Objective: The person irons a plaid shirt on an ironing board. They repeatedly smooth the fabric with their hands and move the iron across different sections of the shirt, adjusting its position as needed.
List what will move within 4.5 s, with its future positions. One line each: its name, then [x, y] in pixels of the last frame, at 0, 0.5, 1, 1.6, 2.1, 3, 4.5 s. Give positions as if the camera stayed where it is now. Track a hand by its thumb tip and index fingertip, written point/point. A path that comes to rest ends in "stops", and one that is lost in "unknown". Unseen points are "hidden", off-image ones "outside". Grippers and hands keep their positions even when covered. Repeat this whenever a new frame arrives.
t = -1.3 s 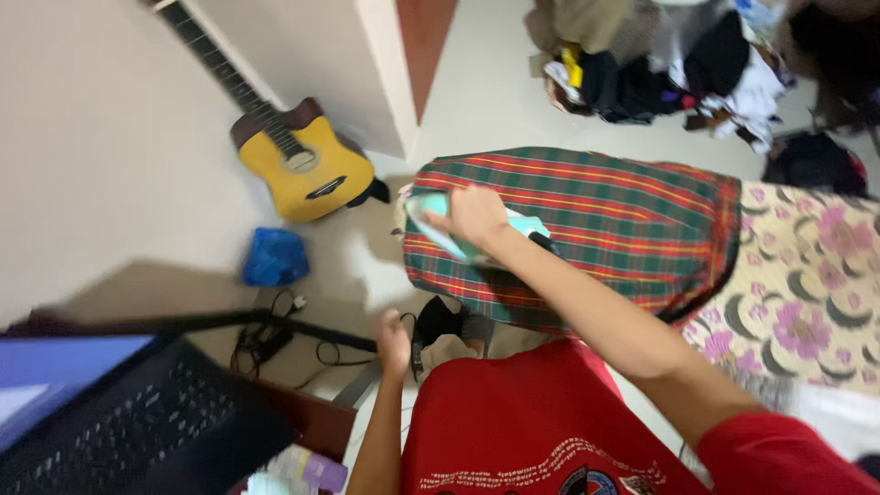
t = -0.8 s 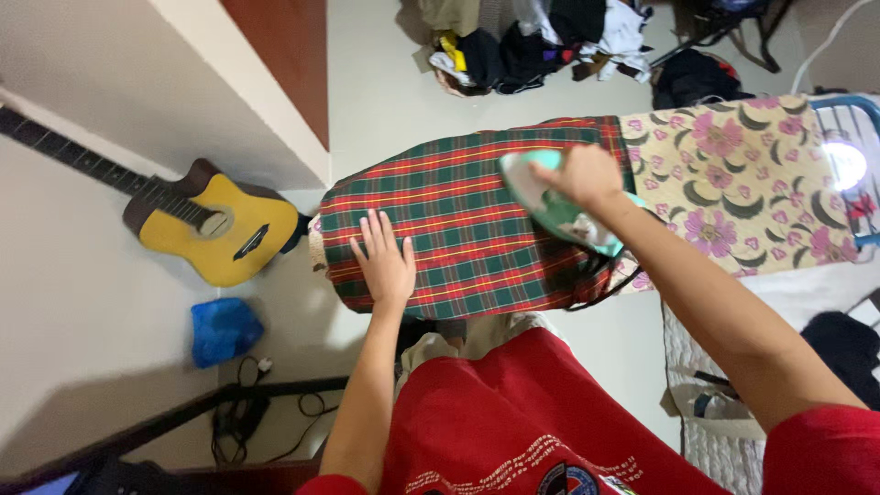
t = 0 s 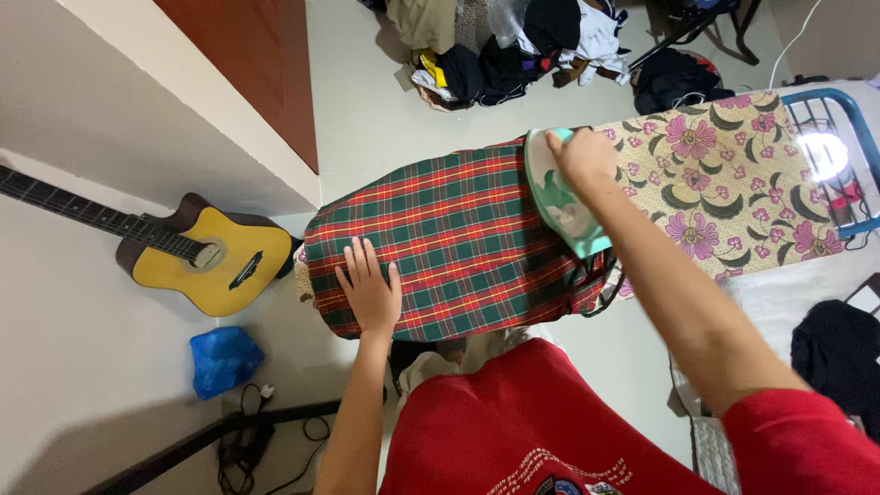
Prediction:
mint green and white iron: [564, 193] [573, 253] [694, 185] [719, 184] [714, 177] stops
red and green plaid garment: [451, 241] [451, 241] [451, 241] [451, 241] [471, 228] [484, 228] [464, 223]
left hand: [392, 265]/[365, 242] [389, 260]/[363, 237] [389, 261]/[363, 238] [380, 264]/[332, 257] [392, 295]/[359, 267] [331, 195]/[351, 207] [338, 232]/[307, 233]
right hand: [543, 129]/[578, 150] [536, 238]/[576, 238] [684, 140]/[711, 165] [678, 166]/[694, 164] [601, 297]/[599, 286] [629, 201]/[614, 212] [637, 230]/[651, 237]

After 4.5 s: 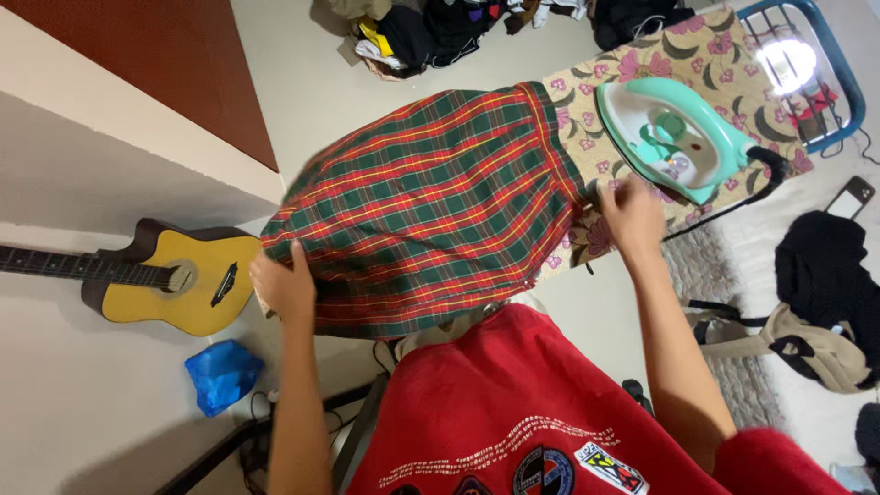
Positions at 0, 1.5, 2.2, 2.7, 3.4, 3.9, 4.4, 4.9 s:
mint green and white iron: [671, 138] [671, 138] [671, 138] [671, 138] [671, 138] [603, 164] [448, 227] [473, 211]
left hand: [297, 243]/[264, 249] [285, 281]/[266, 288] [417, 242]/[394, 213] [365, 242]/[337, 217] [369, 250]/[339, 227] [363, 250]/[336, 228] [324, 270]/[302, 249] [288, 301]/[266, 290]
right hand: [607, 193]/[622, 197] [568, 187]/[587, 190] [478, 213]/[483, 173] [431, 231]/[425, 192] [595, 125]/[618, 70] [575, 135]/[620, 148] [420, 225]/[472, 215] [441, 193]/[489, 193]

